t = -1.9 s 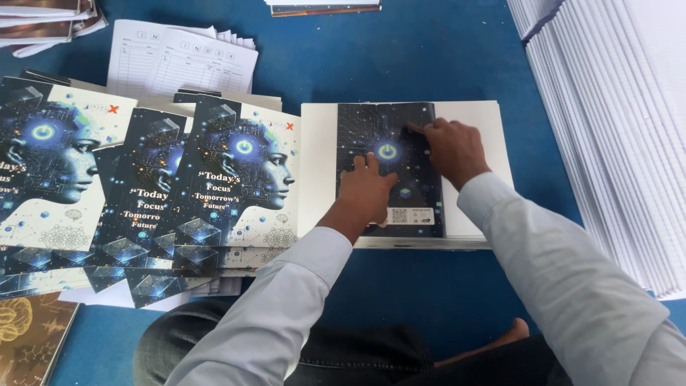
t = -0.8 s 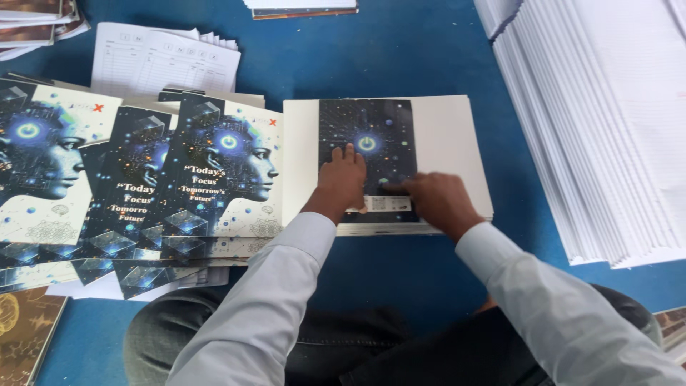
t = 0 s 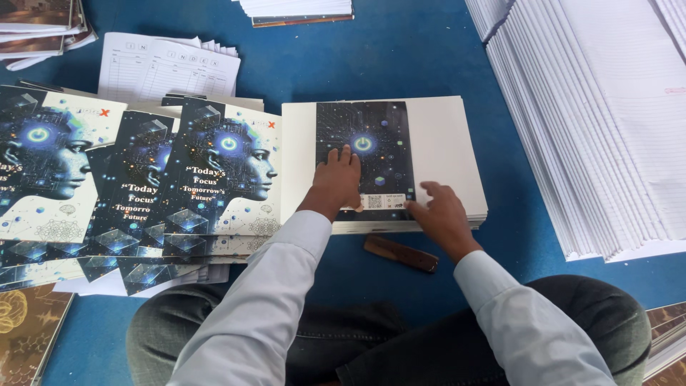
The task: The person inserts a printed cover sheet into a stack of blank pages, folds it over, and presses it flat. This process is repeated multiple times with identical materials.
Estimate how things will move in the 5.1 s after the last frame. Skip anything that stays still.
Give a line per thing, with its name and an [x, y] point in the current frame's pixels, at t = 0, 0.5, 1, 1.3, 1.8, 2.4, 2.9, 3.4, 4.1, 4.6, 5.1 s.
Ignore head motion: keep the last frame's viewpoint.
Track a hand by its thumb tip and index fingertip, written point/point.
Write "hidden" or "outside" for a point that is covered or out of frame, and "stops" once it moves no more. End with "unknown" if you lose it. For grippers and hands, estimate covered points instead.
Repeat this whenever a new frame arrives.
printed notebook cover sheet: [364, 161] [364, 155] [340, 120] [289, 126] [200, 157] [222, 162] stops
printed notebook cover sheet: hidden hidden [389, 159] [384, 159] [379, 160] [377, 156] [387, 149] [385, 146] [399, 149] [364, 137] [352, 146]
left hand: [357, 211]/[354, 155] [416, 195]/[382, 147] [355, 156]/[342, 113] [267, 154]/[265, 113] [158, 194]/[159, 173] [242, 175]/[237, 164] [283, 180]/[273, 167] [284, 170]/[271, 165] [316, 173]/[305, 159] [317, 178]/[307, 160] [322, 168]/[314, 177]
right hand: [407, 204]/[425, 185] [437, 162]/[412, 169] [424, 174]/[424, 172] [442, 190]/[474, 182] [438, 195]/[479, 185] [475, 167]/[487, 162] [487, 159]/[496, 154] [493, 162]/[494, 154] [498, 122]/[475, 121] [359, 179]/[371, 140] [350, 167]/[352, 153]

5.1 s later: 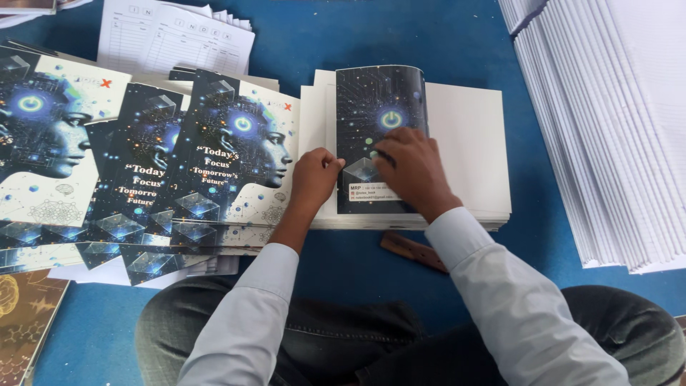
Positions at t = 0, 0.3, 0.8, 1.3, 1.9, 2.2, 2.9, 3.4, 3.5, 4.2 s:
brown wooden creasing tool: [415, 252] [415, 252] [415, 252] [415, 252] [415, 252] [415, 252] [415, 252] [417, 251] [417, 252] [417, 189]
printed notebook cover sheet: [383, 139] [382, 141] [376, 145] [373, 148] [374, 147] [374, 148] [377, 148] stops
left hand: [342, 160]/[333, 169] [339, 160]/[327, 159] [333, 159]/[325, 164] [330, 159]/[325, 158] [327, 160]/[325, 153] [324, 158]/[324, 153] [349, 172]/[339, 155] [357, 190]/[350, 164] [356, 189]/[350, 161] [362, 189]/[366, 147]
right hand: [376, 161]/[377, 146] [392, 147]/[410, 105] [385, 150]/[401, 113] [382, 151]/[397, 118] [380, 152]/[396, 120] [380, 152]/[396, 120] [384, 154]/[398, 125] [432, 256]/[437, 243] [432, 256]/[432, 242] [441, 199]/[416, 175]

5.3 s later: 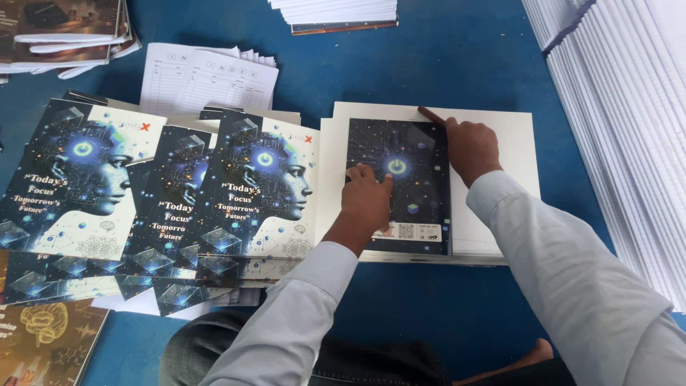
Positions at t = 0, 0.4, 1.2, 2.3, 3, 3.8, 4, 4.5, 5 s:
brown wooden creasing tool: [441, 122] [445, 164] [446, 284] [439, 277] stops
printed notebook cover sheet: [398, 187] [398, 185] [398, 182] [385, 161] [243, 183] [260, 205] stops
printed notebook cover sheet: hidden hidden hidden [446, 182] [428, 167] [436, 165] [437, 163] [457, 177] [437, 160]
left hand: [382, 234]/[388, 174] [385, 235]/[388, 174] [385, 233]/[388, 174] [422, 173]/[409, 138] [186, 198]/[193, 176] [284, 180]/[276, 166] [312, 177]/[315, 181] [351, 198]/[343, 178] [359, 200]/[351, 181]
right hand: [455, 133]/[455, 128] [470, 173]/[451, 165] [470, 284]/[453, 278] [447, 230]/[442, 210] [491, 215]/[536, 209] [555, 199]/[557, 192] [558, 197]/[557, 190] [582, 179]/[580, 171] [441, 191]/[445, 174]

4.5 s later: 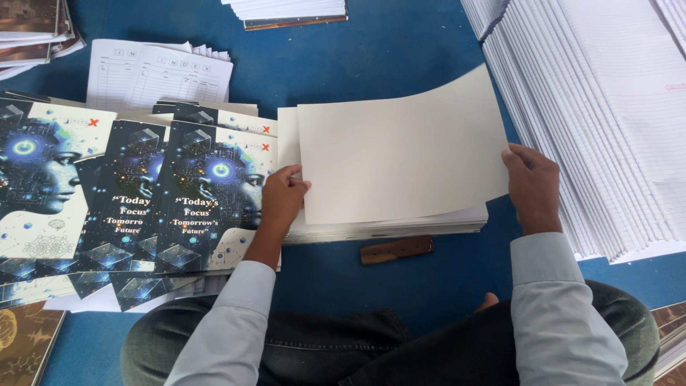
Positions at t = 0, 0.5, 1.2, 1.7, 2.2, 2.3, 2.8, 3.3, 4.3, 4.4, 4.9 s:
printed notebook cover sheet: [403, 155] [383, 140] [358, 154] [362, 158] [358, 161] [359, 161] [358, 162] [360, 161] stops
left hand: [309, 184]/[301, 166] [317, 186]/[309, 169] [327, 179]/[319, 184] [326, 181]/[311, 191] [319, 183]/[310, 190] [320, 184]/[310, 193] [317, 186]/[313, 189] [311, 180]/[313, 171] [343, 195]/[339, 172] [342, 191]/[353, 162] [346, 193]/[357, 164]
right hand: [506, 151]/[506, 145] [386, 166]/[390, 152] [360, 177]/[356, 157] [376, 157]/[395, 124] [369, 160]/[388, 129] [369, 160]/[387, 129] [367, 161]/[384, 131] [366, 162]/[384, 133] [402, 203]/[412, 207] [407, 233]/[414, 233] [399, 260]/[394, 255]

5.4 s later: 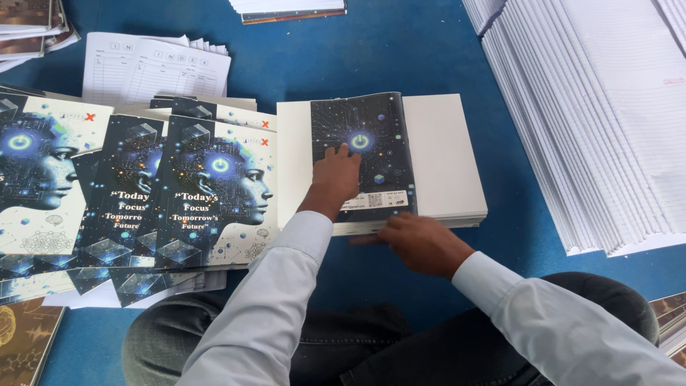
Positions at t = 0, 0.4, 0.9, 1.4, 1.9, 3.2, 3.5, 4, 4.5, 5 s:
brown wooden creasing tool: [385, 238] [403, 195] [400, 129] [398, 99] [404, 157] [415, 251] stops
printed notebook cover sheet: [362, 157] [359, 155] [360, 157] [360, 159] [362, 156] [362, 160] [364, 154] [329, 110] [203, 156] [224, 165]
left hand: [350, 185]/[354, 161] [348, 202]/[364, 159] [349, 208]/[365, 156] [348, 207]/[364, 156] [353, 206]/[367, 156] [357, 201]/[367, 162] [421, 168]/[375, 150] [332, 140]/[319, 95] [160, 178]/[165, 151] [170, 196]/[160, 172]
right hand: [396, 241]/[386, 236] [411, 203]/[404, 189] [410, 136]/[406, 132] [401, 106]/[404, 109] [415, 159]/[406, 160] [409, 198]/[417, 193] [425, 167]/[404, 179] [423, 176]/[427, 173] [439, 185]/[473, 179] [440, 181]/[483, 174]

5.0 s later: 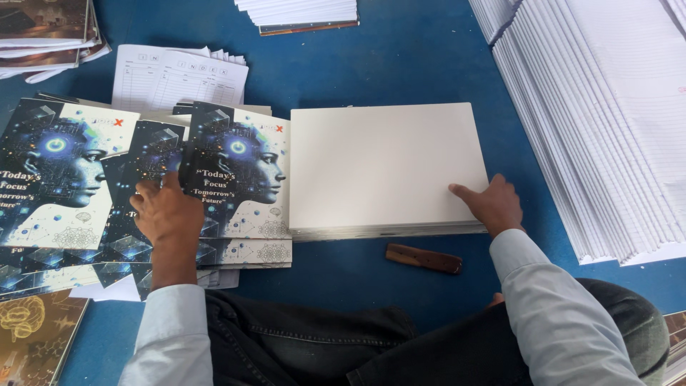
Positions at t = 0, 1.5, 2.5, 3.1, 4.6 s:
left hand: [185, 202]/[176, 179] [305, 177]/[301, 181] [300, 186]/[297, 169] [296, 128]/[294, 132] [303, 155]/[299, 150]
right hand: [449, 188]/[493, 181] [496, 166]/[507, 158] [478, 182]/[491, 167] [473, 185]/[484, 163] [491, 175]/[504, 159]

